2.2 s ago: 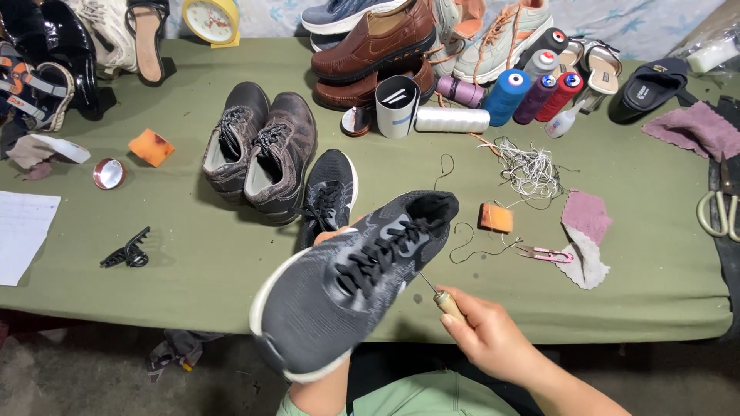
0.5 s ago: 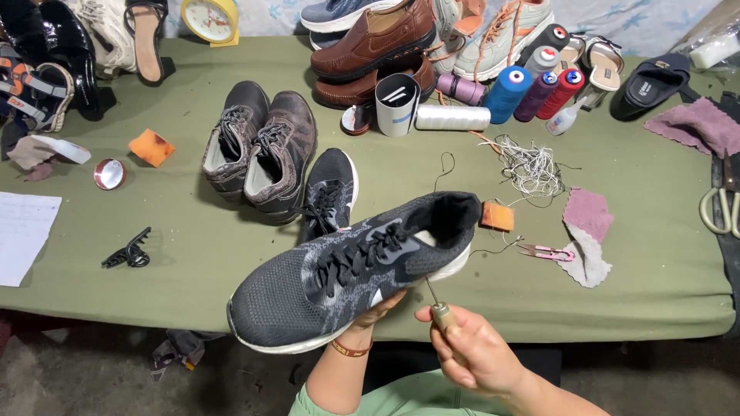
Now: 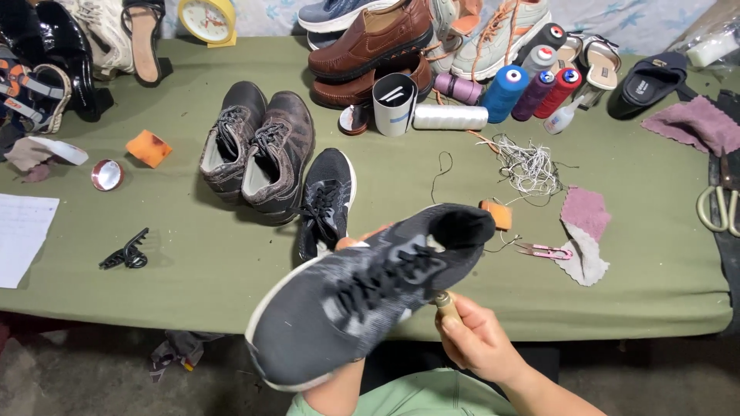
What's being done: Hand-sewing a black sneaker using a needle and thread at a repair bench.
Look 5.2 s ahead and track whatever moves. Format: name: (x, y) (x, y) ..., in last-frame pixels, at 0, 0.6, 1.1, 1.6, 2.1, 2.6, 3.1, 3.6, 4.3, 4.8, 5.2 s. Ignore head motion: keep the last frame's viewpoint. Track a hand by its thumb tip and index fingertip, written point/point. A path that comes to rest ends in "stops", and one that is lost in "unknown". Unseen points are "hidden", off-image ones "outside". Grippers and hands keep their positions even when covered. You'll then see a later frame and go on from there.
black sneaker with white sole: (368, 295) (396, 295) (444, 277) (439, 268) (434, 254) (437, 249) (441, 242) (447, 226) (419, 222) (426, 218) (430, 225)
wooden-handled awl: (446, 306) hidden hidden hidden hidden (471, 301) (468, 287) (465, 274) (449, 276) stops
left hand: (355, 236)/(379, 233) (298, 304)/(308, 295) (432, 309)/(417, 310) (409, 295)/(399, 299) (412, 277)/(405, 277) (420, 271)/(403, 218) (416, 260)/(413, 207) (456, 295)/(431, 251) (426, 258)/(408, 268) (429, 252)/(415, 258) (430, 254)/(423, 262)
right hand: (446, 319)/(427, 303) (456, 323)/(447, 321) (469, 326)/(478, 333) (462, 316)/(477, 326) (465, 307)/(464, 314) (462, 302)/(463, 305) (467, 293)/(455, 296) (471, 285)/(447, 272) (448, 289)/(438, 263) (445, 285)/(435, 260) (449, 286)/(444, 260)

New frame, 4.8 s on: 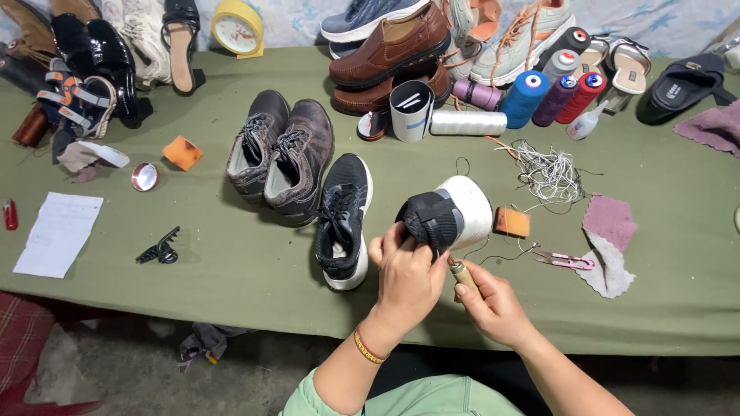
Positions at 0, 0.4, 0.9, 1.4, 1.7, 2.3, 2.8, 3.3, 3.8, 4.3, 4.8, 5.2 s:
black sneaker with white sole: (442, 220) (446, 226) (443, 231) (442, 230) (442, 233) (434, 236) (436, 237) (445, 248) (444, 276) (444, 270) (439, 270) (439, 266)
wooden-handled awl: (464, 277) (464, 280) (464, 284) (469, 279) (465, 280) (464, 278) (470, 276) (478, 278) (482, 283) (486, 289) (491, 295) (491, 295)
short piece of black thread: (497, 257) (497, 257) (497, 257) (497, 257) (497, 257) (497, 257) (497, 257) (497, 257) (497, 257) (497, 257) (529, 238) (575, 211)
left hand: (444, 253)/(430, 259) (445, 255)/(438, 263) (435, 261)/(436, 271) (446, 253)/(444, 254) (442, 256)/(441, 262) (439, 258)/(445, 262) (441, 258)/(449, 268) (437, 300)/(385, 254) (378, 301)/(395, 276) (398, 307)/(419, 259) (397, 307)/(413, 263) (402, 302)/(423, 252)
right hand: (460, 288)/(451, 262) (465, 289)/(461, 263) (467, 294)/(461, 273) (471, 292)/(473, 265) (467, 293)/(471, 265) (465, 288)/(463, 265) (469, 285)/(469, 265) (483, 290)/(473, 267) (490, 314)/(496, 316) (479, 308)/(485, 306) (511, 259)/(512, 257) (586, 234)/(579, 229)

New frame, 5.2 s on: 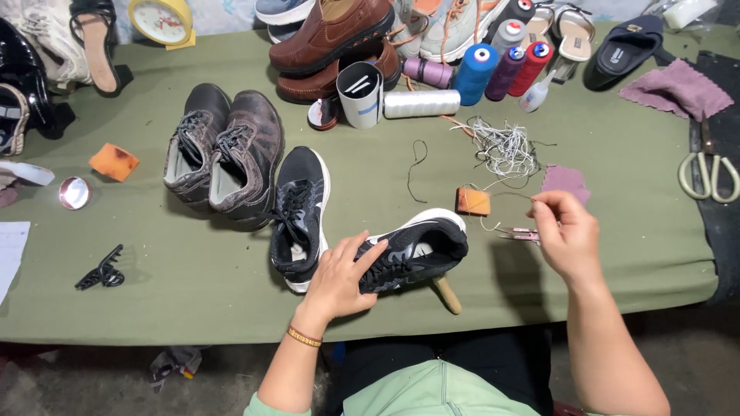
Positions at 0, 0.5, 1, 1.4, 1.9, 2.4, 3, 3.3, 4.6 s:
short piece of black thread: (516, 195) (477, 226) (434, 261) (431, 255) (436, 260) (439, 258) (438, 260) (441, 257) (452, 303)
left hand: (370, 295)/(384, 242) (440, 323)/(433, 258) (398, 262)/(406, 264) (374, 262)/(381, 265) (431, 264)/(432, 251) (436, 275)/(436, 253) (415, 264)/(418, 263) (425, 268)/(425, 257) (445, 297)/(450, 306)
right hand: (541, 207)/(534, 202) (456, 303)/(449, 298) (465, 259)/(460, 248) (480, 239)/(487, 228) (440, 260)/(446, 251) (443, 257)/(449, 250) (460, 256)/(462, 243) (457, 254)/(462, 243) (457, 305)/(459, 310)

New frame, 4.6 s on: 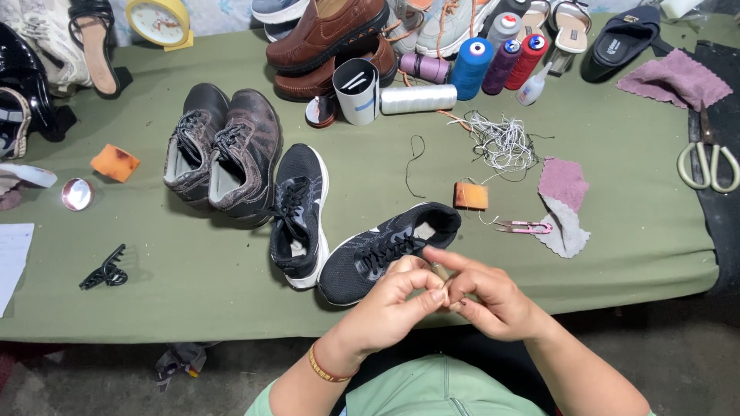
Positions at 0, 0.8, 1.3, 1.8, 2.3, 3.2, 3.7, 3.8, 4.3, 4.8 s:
left hand: (441, 291)/(447, 300) (434, 287)/(441, 297) (440, 300)/(443, 306) (441, 300)/(444, 302) (441, 311)/(445, 309) (409, 292)/(416, 290) (446, 297)/(443, 288) (447, 295)/(445, 296) (445, 278)/(447, 286) (440, 284)/(440, 287)
right hand: (453, 299)/(455, 304) (453, 305)/(454, 303) (458, 301)/(476, 294) (457, 299)/(453, 294) (461, 291)/(460, 298) (461, 294)/(461, 295) (459, 287)/(459, 291) stops

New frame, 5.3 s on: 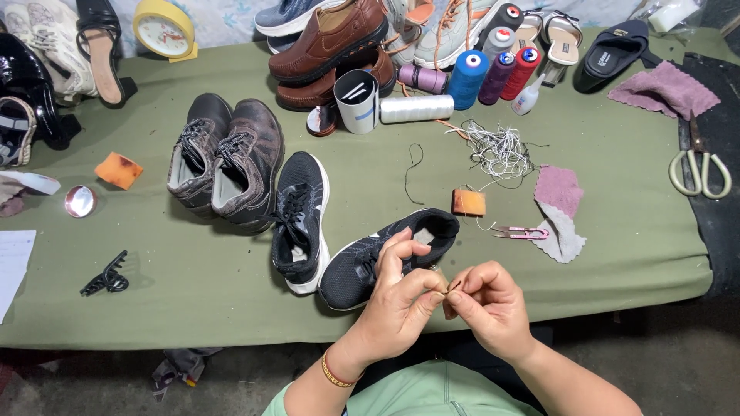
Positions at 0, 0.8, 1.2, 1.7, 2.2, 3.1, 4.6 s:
left hand: (438, 292)/(441, 294) (439, 301)/(446, 297) (427, 289)/(438, 291) (440, 284)/(438, 291) (398, 289)/(395, 286) (387, 264)/(393, 271) (442, 287)/(439, 289)
right hand: (454, 297)/(469, 294) (457, 290)/(457, 291) (455, 292)/(453, 299) (450, 298)/(448, 302) (460, 300)/(451, 302) (480, 288)/(471, 286) (452, 295)/(454, 297)

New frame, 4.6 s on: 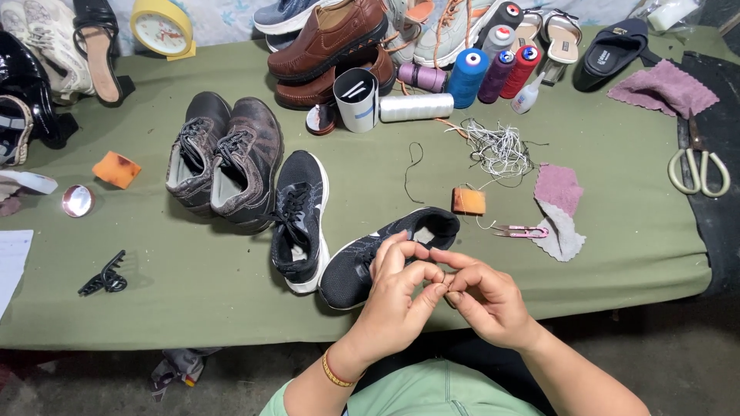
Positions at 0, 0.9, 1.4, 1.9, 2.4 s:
left hand: (442, 285)/(440, 286) (442, 290)/(446, 293) (441, 300)/(443, 295) (439, 289)/(444, 287) (418, 289)/(422, 290)

